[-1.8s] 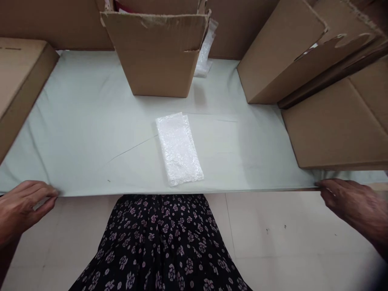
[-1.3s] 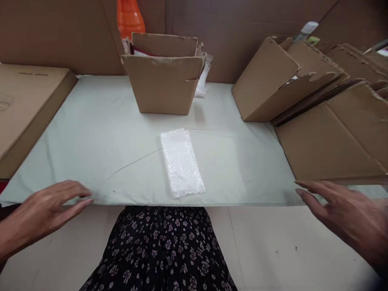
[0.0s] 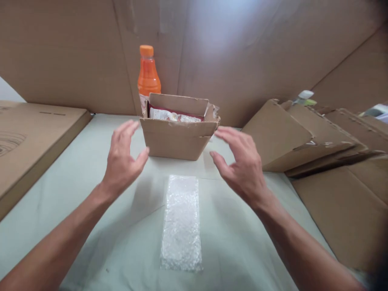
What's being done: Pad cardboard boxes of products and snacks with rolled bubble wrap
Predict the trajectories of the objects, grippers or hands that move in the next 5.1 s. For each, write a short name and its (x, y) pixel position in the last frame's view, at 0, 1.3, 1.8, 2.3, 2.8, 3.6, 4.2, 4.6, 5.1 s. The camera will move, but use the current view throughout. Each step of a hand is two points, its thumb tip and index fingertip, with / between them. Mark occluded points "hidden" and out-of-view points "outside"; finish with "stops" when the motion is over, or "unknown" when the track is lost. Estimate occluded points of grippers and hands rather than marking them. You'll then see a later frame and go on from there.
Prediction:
bubble wrap sheet: (182, 222) (182, 222) (182, 222) (180, 209) (178, 201) (182, 206) (192, 213) (233, 113) (172, 130)
left hand: (148, 150)/(143, 125) (155, 149)/(150, 134) (169, 231)/(178, 223) (155, 260)/(174, 229) (169, 218)/(171, 202) (162, 218)/(155, 197) (171, 189)/(169, 164) (164, 140)/(174, 140) (162, 136)/(172, 136)
right hand: (213, 152)/(209, 135) (200, 156)/(203, 150) (202, 196)/(194, 190) (193, 232)/(184, 227) (187, 233)/(178, 227) (186, 215)/(181, 205) (193, 213)/(188, 208) (227, 122)/(227, 114) (179, 133)/(179, 135)

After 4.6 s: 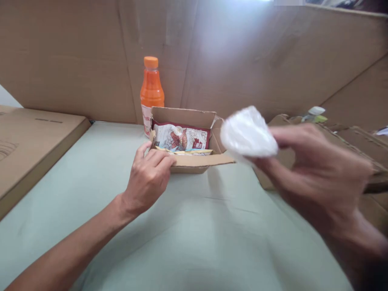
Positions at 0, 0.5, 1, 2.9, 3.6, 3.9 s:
cardboard box with red-and-white snack packets: (185, 145) (184, 142) (186, 142) hidden (83, 122) (83, 122)
bubble wrap sheet: (247, 136) (173, 142) hidden hidden hidden hidden
left hand: (166, 159)/(176, 159) (163, 154)/(175, 154) (159, 149)/(151, 122) unknown
right hand: (241, 148)/(242, 139) (181, 147)/(181, 148) (225, 116)/(221, 116) (115, 195)/(106, 186) (132, 202)/(130, 197) (266, 153)/(275, 140)

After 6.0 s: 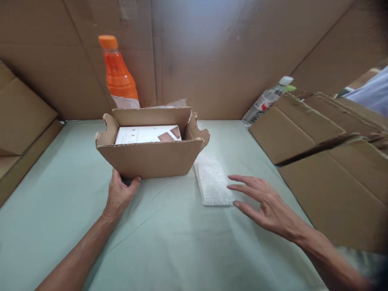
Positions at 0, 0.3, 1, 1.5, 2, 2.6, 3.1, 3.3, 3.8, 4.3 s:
cardboard box with white product carton: (153, 147) (152, 149) (167, 136) stops
bubble wrap sheet: (213, 182) (213, 182) (213, 187) (213, 222) (170, 281) (147, 264) (146, 246) (138, 256) (135, 247) (139, 226)
left hand: (138, 176)/(127, 164) (137, 173)/(125, 163) (144, 190)/(130, 170) (171, 220)/(168, 199) (160, 213)/(161, 209) outside/(131, 252) (131, 263)/(128, 232) (126, 289)/(129, 256) (128, 281)/(132, 253) (113, 260)/(103, 231)
right hand: (232, 195)/(225, 187) (193, 170)/(190, 156) (213, 171)/(210, 168) (211, 196)/(209, 194) (207, 264)/(196, 264) (156, 290)/(147, 276) (161, 273)/(150, 265) (161, 274)/(151, 264) (154, 264)/(145, 255) (148, 243)/(142, 232)

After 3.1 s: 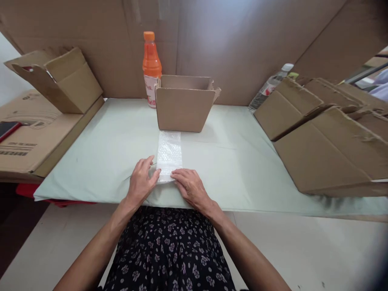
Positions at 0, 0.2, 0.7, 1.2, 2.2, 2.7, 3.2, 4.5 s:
cardboard box with white product carton: (185, 105) (185, 105) (185, 105) (185, 105) (188, 102) (189, 138) (189, 129) (185, 144)
bubble wrap sheet: (169, 158) (165, 160) (162, 160) (164, 155) (197, 148) (210, 127) (229, 96) (214, 122)
left hand: (158, 172)/(156, 158) (156, 181)/(157, 168) (157, 178)/(160, 165) (149, 166)/(141, 157) (174, 95)/(181, 86) (161, 134)/(172, 133) (174, 138)/(188, 131) (158, 160)/(149, 145)
right hand: (175, 183)/(169, 178) (176, 178)/(170, 174) (172, 175)/(166, 171) (169, 165)/(164, 161) (202, 149)/(203, 151) unknown

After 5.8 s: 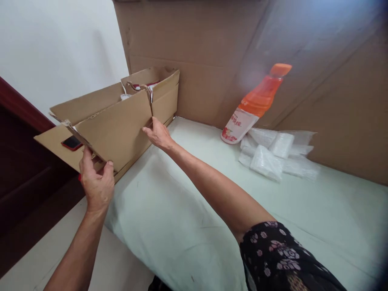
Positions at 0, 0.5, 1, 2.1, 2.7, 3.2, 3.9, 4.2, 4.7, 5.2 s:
cardboard box with white product carton: (106, 133) (152, 138) stops
cardboard box with red snack bags: outside outside outside (285, 239) (281, 194) (289, 194) (321, 193) (329, 175) stops
bubble wrap strip: (281, 145) (281, 145) (281, 145) (281, 145) (281, 145) (319, 175) outside outside outside outside
right hand: (143, 128)/(145, 124) (194, 184)/(190, 176) outside outside unknown

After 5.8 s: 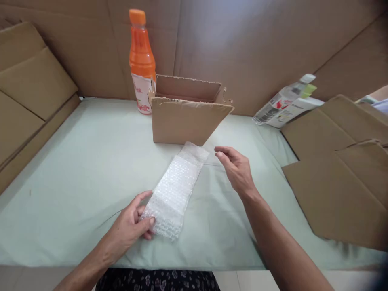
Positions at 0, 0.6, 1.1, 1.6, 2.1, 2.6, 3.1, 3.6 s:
bubble wrap strip: (176, 191) (174, 195) (181, 181) (182, 177) (176, 180) (172, 182) (171, 190) (169, 191)
left hand: (158, 215)/(153, 192) (157, 222)/(155, 198) (161, 194)/(163, 191) (164, 184)/(164, 169) (153, 204)/(169, 200) (165, 197)/(168, 187) (162, 201)/(167, 188) (161, 197)/(153, 179)
right hand: (215, 153)/(211, 151) (192, 169)/(188, 166) (192, 186)/(185, 184) (172, 217)/(173, 203) (183, 209)/(178, 203) (184, 216)/(177, 209) (182, 204)/(176, 196) (179, 195)/(174, 187)

